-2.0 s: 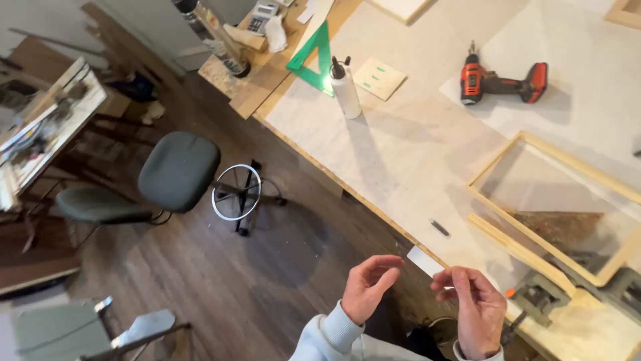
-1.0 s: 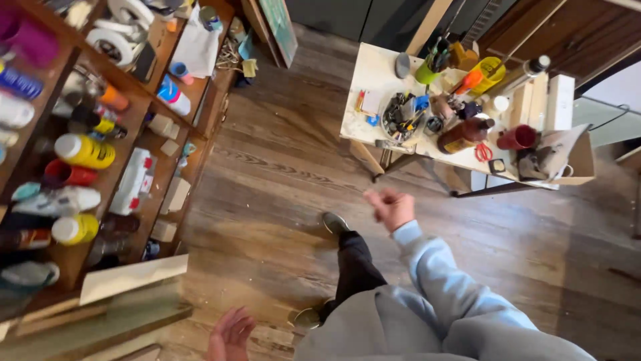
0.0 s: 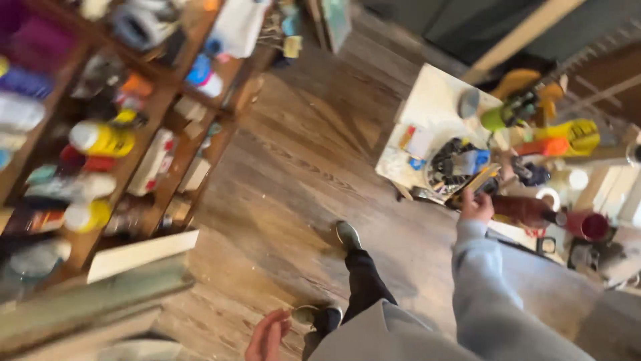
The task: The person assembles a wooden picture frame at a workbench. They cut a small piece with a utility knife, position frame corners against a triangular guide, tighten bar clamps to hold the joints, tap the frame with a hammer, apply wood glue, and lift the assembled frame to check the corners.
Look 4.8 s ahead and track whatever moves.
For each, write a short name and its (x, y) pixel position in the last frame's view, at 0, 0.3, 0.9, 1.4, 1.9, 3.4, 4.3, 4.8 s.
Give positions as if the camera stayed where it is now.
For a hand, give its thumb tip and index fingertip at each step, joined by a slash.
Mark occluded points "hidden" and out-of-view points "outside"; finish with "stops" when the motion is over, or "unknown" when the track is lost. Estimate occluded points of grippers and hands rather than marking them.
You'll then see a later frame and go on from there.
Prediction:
black and yellow utility knife: (482, 182) (276, 297) outside hidden hidden hidden hidden hidden
left hand: (276, 327)/(279, 313) (280, 288)/(293, 273) outside outside outside outside outside outside
right hand: (466, 190)/(477, 192) (291, 305)/(292, 283) outside unknown

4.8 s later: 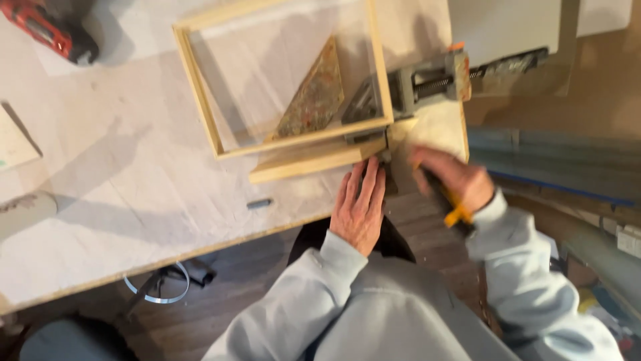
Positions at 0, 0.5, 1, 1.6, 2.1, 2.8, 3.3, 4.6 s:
black and yellow utility knife: (444, 196) (441, 180) (436, 192) (480, 216) (320, 259) (169, 230) (117, 221) (117, 221)
rectangular wooden picture frame: (287, 70) (287, 70) (287, 70) (287, 70) (287, 70) (287, 70) (287, 70) (311, 75)
left hand: (380, 193)/(383, 167) (382, 194)/(384, 166) (380, 197)/(383, 169) (395, 233)/(378, 201) (246, 289)/(244, 288) (206, 343)/(207, 336) (240, 243)/(238, 234) (240, 165)/(223, 142)
right hand: (425, 172)/(412, 154) (418, 160)/(413, 142) (419, 159)/(402, 145) (456, 214)/(442, 196) (301, 267)/(286, 253) (161, 235)/(157, 237) (288, 235)/(271, 225) (397, 29)/outside

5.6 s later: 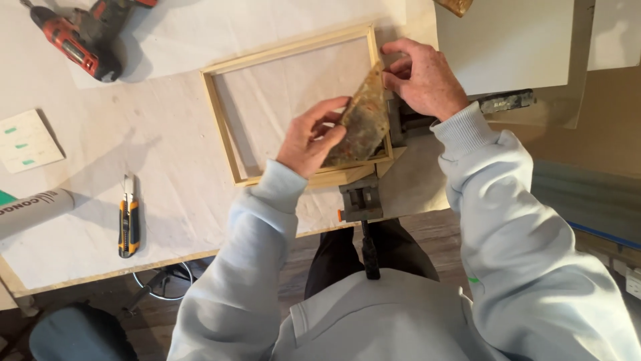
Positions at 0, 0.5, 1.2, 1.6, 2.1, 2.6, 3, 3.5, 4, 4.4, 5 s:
paint-stained triangular guide: (361, 124) (365, 129) (366, 123) (361, 124) (353, 135) (351, 138) (365, 124) stops
mitered wooden strip: (329, 178) (329, 178) (329, 178) (329, 178) (329, 178) (329, 178) (325, 181) (343, 169) (354, 170) stops
left hand: (344, 132)/(349, 101) (354, 140)/(353, 106) (356, 138)/(356, 103) (352, 137)/(348, 103) (286, 183)/(296, 163) (286, 186)/(297, 165) (291, 196)/(302, 182) (331, 183)/(343, 174) (358, 181)/(360, 159) (344, 186)/(336, 153) (349, 187)/(341, 147)
right hand: (385, 81)/(385, 51) (390, 75)/(389, 47) (390, 73)/(390, 47) (388, 75)/(387, 51) (358, 158)/(334, 124) (357, 150)/(335, 132) (411, 160)/(415, 136) (383, 264)/(399, 240) (391, 251)/(407, 235) (392, 198)/(416, 170) (380, 194)/(393, 165)

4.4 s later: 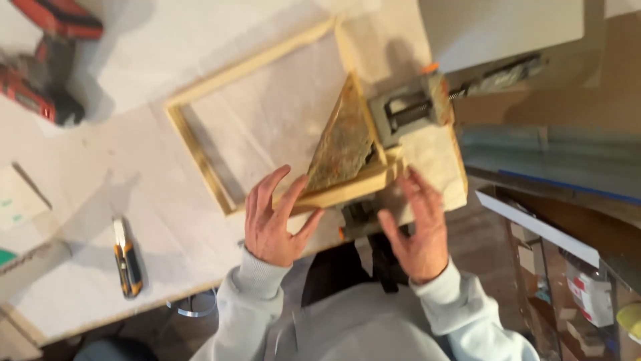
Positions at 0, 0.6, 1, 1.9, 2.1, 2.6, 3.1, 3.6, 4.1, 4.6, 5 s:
left hand: (324, 207)/(307, 176) (330, 206)/(312, 167) (306, 204)/(297, 160) (344, 198)/(359, 185) (345, 198)/(360, 187) (355, 197)/(357, 190) (354, 194)/(355, 187) (354, 194)/(356, 188) (354, 194)/(356, 188) (356, 195)/(355, 188) (368, 194)/(365, 184)
right hand: (378, 211)/(398, 176) (365, 207)/(372, 175) (385, 189)/(394, 162) (377, 273)/(391, 248) (375, 277)/(391, 256) (391, 266)/(366, 256) (375, 277)/(386, 256) (382, 261)/(361, 266) (383, 263)/(365, 273) (380, 263)/(365, 271) (403, 235)/(409, 228)

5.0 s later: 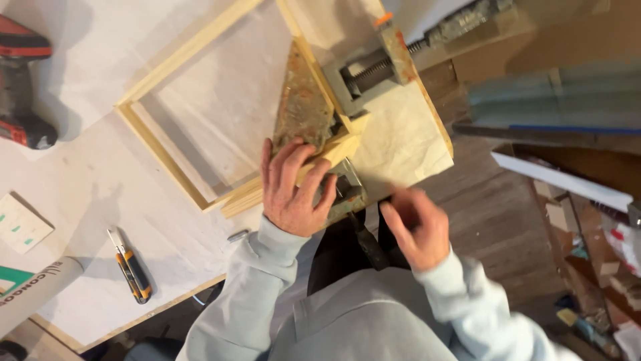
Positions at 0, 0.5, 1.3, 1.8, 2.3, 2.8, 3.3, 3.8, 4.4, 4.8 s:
black clamp screw handle: (468, 21) (468, 21) (468, 21) (468, 21) (472, 28) (468, 35) (461, 29) (462, 22) (461, 23) (452, 26)
left hand: (335, 171)/(329, 161) (335, 168)/(330, 158) (332, 170)/(335, 146) (333, 165)/(325, 136) (345, 152)/(306, 118) (343, 144)/(306, 121) (340, 138)/(306, 116) stops
right hand: (382, 210)/(389, 203) (360, 172)/(358, 130) (490, 148)/(449, 152) (412, 85)/(437, 20) (460, 44)/(450, 28) (450, 27)/(451, 57) (465, 33)/(449, 13) (462, 33)/(451, 2) (455, 8)/(453, 24) (458, 32)/(443, 10)

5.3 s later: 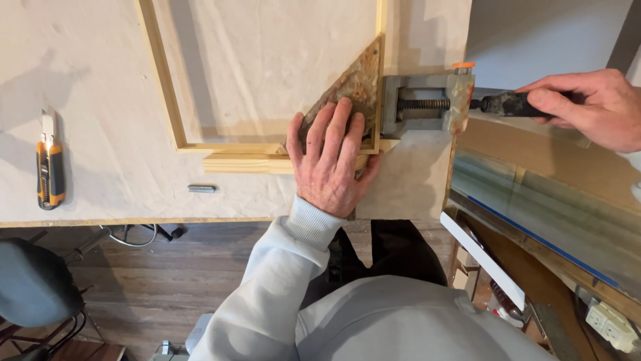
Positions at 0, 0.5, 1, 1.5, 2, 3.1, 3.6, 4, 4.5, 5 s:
left hand: (375, 152)/(360, 113) (373, 153)/(360, 115) (373, 154)/(363, 116) (373, 154)/(362, 114) (374, 156)/(364, 114) (379, 181)/(378, 116) (388, 188)/(391, 114) (385, 175)/(388, 120) (354, 185)/(336, 196) (352, 173)/(369, 170)
right hand: (538, 103)/(521, 94) (507, 120)/(520, 85) (510, 97)/(524, 104) (507, 105)/(523, 106) (510, 118)/(533, 132) (433, 179)/(418, 173) (392, 203)/(436, 152) (401, 225)/(426, 200) (431, 269)/(386, 295) (337, 259)/(348, 246)

